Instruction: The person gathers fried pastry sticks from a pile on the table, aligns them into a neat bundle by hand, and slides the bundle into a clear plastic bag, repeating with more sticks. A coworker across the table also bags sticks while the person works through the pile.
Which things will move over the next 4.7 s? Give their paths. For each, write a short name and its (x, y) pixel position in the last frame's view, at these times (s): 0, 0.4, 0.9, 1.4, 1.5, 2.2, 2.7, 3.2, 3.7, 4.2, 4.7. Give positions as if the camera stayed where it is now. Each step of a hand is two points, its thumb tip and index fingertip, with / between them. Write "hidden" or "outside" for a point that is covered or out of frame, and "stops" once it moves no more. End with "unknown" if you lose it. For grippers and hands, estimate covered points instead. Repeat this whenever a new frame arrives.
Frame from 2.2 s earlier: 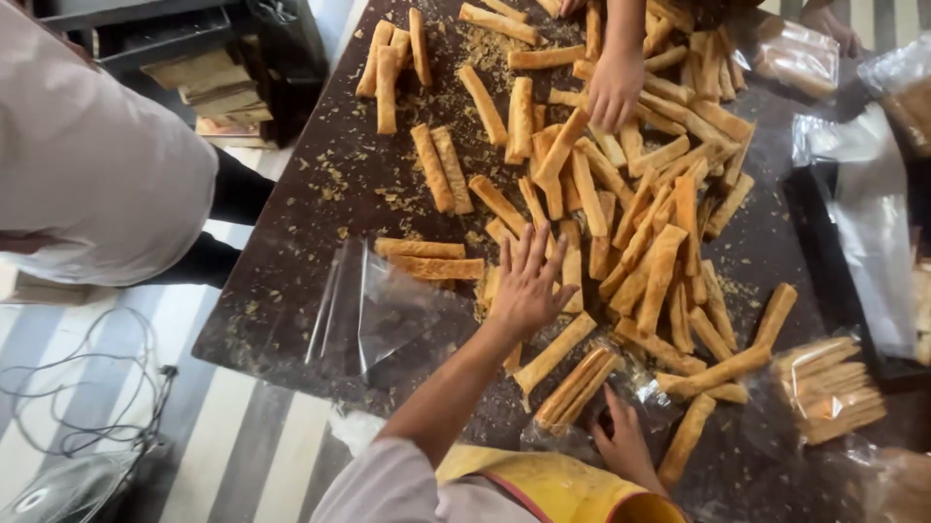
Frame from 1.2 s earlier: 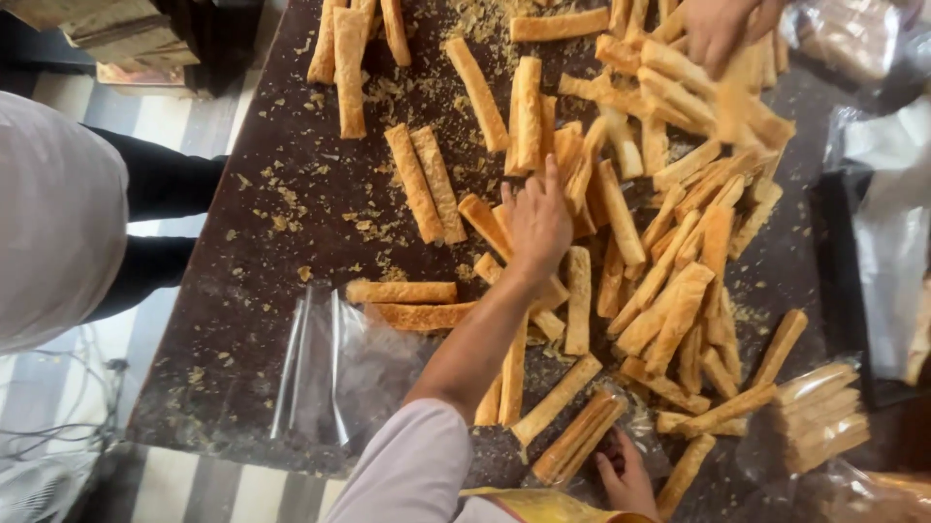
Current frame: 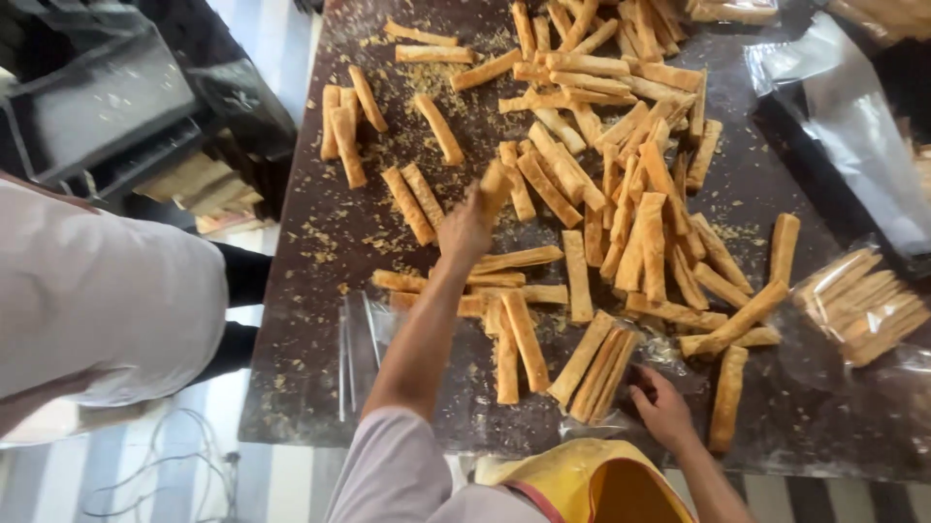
clear plastic bag with pastry sticks: (611, 375) (611, 375) (611, 375) (611, 375) (611, 375) (611, 375) (611, 375) (611, 375) (611, 375) (607, 374) (651, 408)
bundle of pastry sticks: (492, 192) (481, 279) (485, 342) (500, 331) (532, 332) (546, 334) (617, 387) (654, 420) (614, 461) (578, 518) (677, 394)
left hand: (475, 227)/(473, 179) (489, 316)/(461, 282) (489, 381)/(471, 347) (509, 354)/(485, 333) (535, 348)/(522, 324) (536, 357)/(530, 335) (576, 395)/(608, 378) (621, 454)/(620, 420) (606, 500)/(578, 458) outside/(544, 512) (659, 408)/(649, 382)
right hand: (633, 386)/(641, 363) (627, 350)/(627, 335) (529, 268)/(507, 252) (592, 362)/(582, 334) (580, 374)/(569, 350) (585, 381)/(576, 345) (626, 397)/(602, 376) (627, 437)/(610, 412) (620, 476)/(609, 441) (604, 474)/(614, 470) (648, 494)/(660, 497)

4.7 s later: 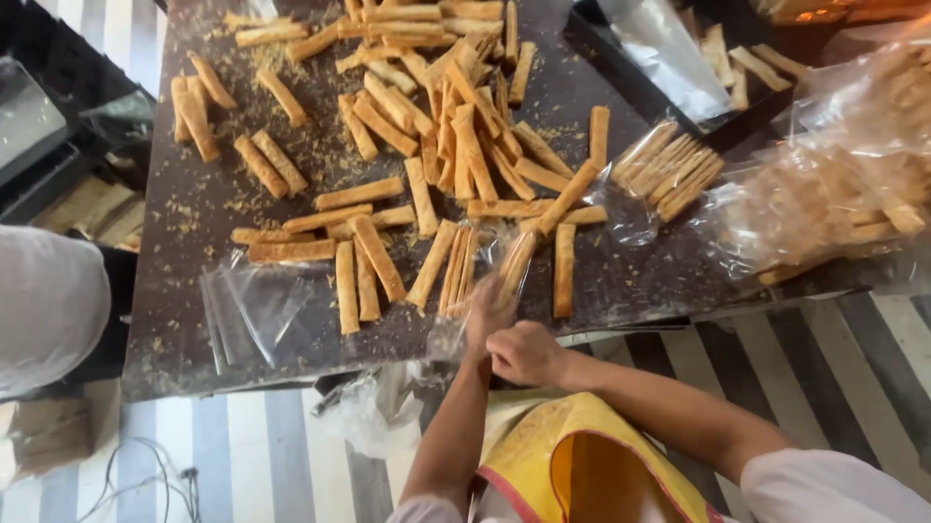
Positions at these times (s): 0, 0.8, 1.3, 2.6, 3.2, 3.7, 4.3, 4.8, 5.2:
clear plastic bag with pastry sticks: (483, 283) (471, 285) (470, 262) stops
thick bundle of pastry sticks: hidden hidden hidden (407, 236) (401, 259) (488, 258) (579, 288) (614, 270) (587, 232)
long pastry stick: (567, 199) (567, 199) (567, 199) (567, 199) (567, 199) (567, 199) (558, 187) (583, 202) (577, 225)
left hand: (514, 295)/(499, 274) (434, 380)/(438, 368) (314, 246)/(319, 233) (419, 264)/(405, 243) (407, 290)/(398, 272) (473, 280)/(470, 255) (550, 239)/(548, 227) (575, 210)/(582, 184) (568, 248)/(572, 228)
right hand: (493, 356)/(501, 354) (473, 296)/(473, 264) (478, 291)/(482, 256) (409, 243)/(412, 216) (547, 306)/(565, 291) (494, 280)/(494, 266) (568, 296)/(568, 292) (616, 285)/(608, 275) (594, 249)/(578, 239)

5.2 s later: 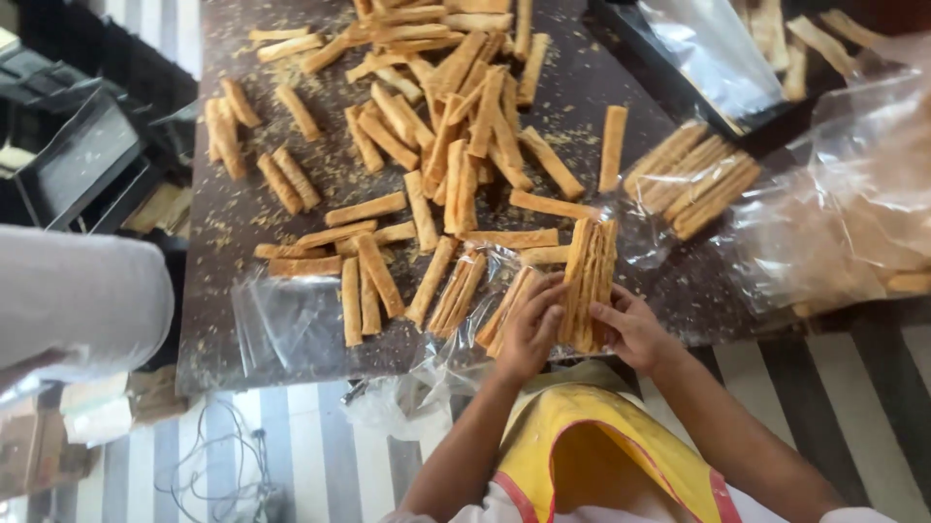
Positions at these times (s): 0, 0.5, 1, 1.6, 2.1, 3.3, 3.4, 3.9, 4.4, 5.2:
clear plastic bag with pastry sticks: (477, 298) (477, 298) (428, 317) (422, 323) (405, 335) (433, 304) (444, 309) (471, 234) (701, 139) (578, 200)
thick bundle of pastry sticks: (588, 285) (492, 310) (368, 438) (413, 408) (422, 356) hidden hidden hidden hidden hidden
left hand: (558, 309)/(564, 286) (495, 369)/(456, 326) (379, 475)/(344, 446) (404, 448)/(387, 409) (430, 400)/(403, 369) (448, 335)/(442, 337) (443, 341)/(440, 352) (429, 297)/(436, 295) (651, 202)/(642, 199) (325, 324)/(311, 328)
right hand: (597, 301)/(583, 285) (490, 344)/(492, 327) (445, 321)/(442, 313) (434, 321)/(435, 315) (432, 337)/(422, 305) (449, 357)/(431, 317) (459, 339)/(439, 316) (644, 299)/(636, 289) (661, 302)/(653, 293) (519, 284)/(511, 283)

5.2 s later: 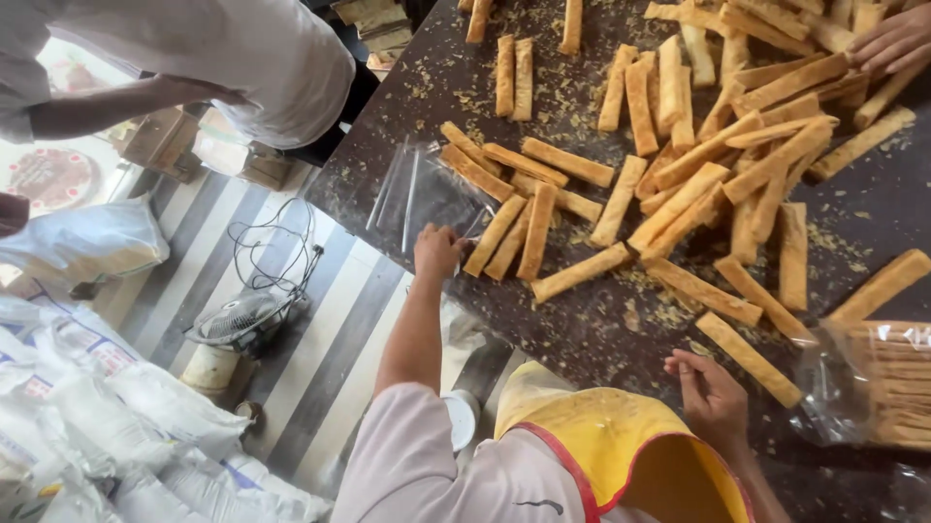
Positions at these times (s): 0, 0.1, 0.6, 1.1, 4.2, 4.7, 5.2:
clear plastic bag: (433, 203) (435, 199) (572, 272) (632, 343) (577, 337) stops
bundle of pastry sticks: hidden hidden hidden hidden (853, 48) (760, 210) (667, 325)
left hand: (466, 244)/(452, 238) (458, 234)/(450, 233) (569, 324)/(558, 317) (597, 369)/(598, 357) unknown
right hand: (683, 365)/(673, 356) (655, 355)/(648, 345) (594, 307)/(590, 301) (627, 367)/(620, 379) (833, 94)/(881, 64) (761, 235)/(776, 208) (648, 343)/(656, 326)

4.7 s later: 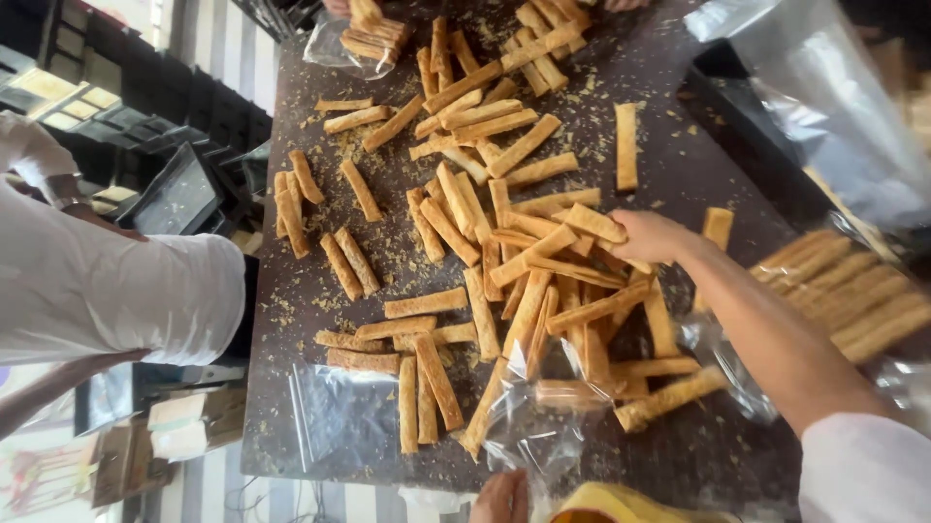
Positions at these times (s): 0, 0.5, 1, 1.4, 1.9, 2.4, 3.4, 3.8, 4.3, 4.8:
clear plastic bag: (535, 424) (535, 424) (535, 424) (535, 424) (535, 424) (542, 424) (548, 432) (534, 441) (508, 430) (504, 436)
bundle of pastry sticks: (599, 228) (586, 385) (634, 451) (565, 449) (535, 449) outside (522, 420) (514, 434) (495, 418) (509, 402)
left hand: (523, 480)/(522, 474) (525, 470)/(517, 445) (536, 468)/(546, 425) (547, 472)/(548, 434) (533, 504)/(501, 452) outside (533, 449)/(523, 429) (516, 499)/(511, 474) outside/(454, 521) (529, 415)/(527, 406)
right hand: (613, 248)/(610, 218) (582, 411)/(583, 385) (625, 436)/(633, 420) (577, 451)/(582, 425) (531, 454)/(543, 426) (531, 496)/(530, 486) outside/(487, 508) (535, 443)/(541, 404) (560, 376)/(563, 358) (620, 282)/(629, 271)

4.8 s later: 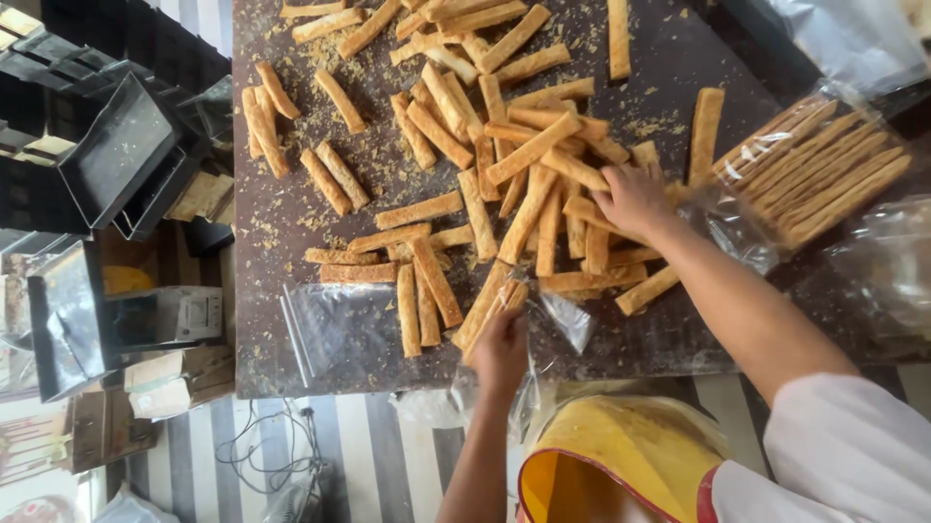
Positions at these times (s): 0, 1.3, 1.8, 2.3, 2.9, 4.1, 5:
clear plastic bag: (495, 349) (494, 344) (494, 344) (494, 344) (494, 344) (511, 355) (531, 357)
thick bundle of pastry sticks: (633, 177) (640, 237) (678, 252) (687, 253) (682, 217) (460, 421) (550, 361)
left hand: (518, 319)/(515, 312) (635, 266)/(623, 258) (638, 213)/(629, 227) (624, 142)/(599, 130) (652, 246)/(638, 222) (467, 469)/(434, 424) (543, 397)/(526, 359)
right hand: (597, 192)/(606, 181) (656, 261)/(641, 251) (674, 264)/(663, 257) (682, 269)/(673, 260) (681, 237)/(670, 227) (477, 451)/(487, 420) (508, 449)/(501, 442)

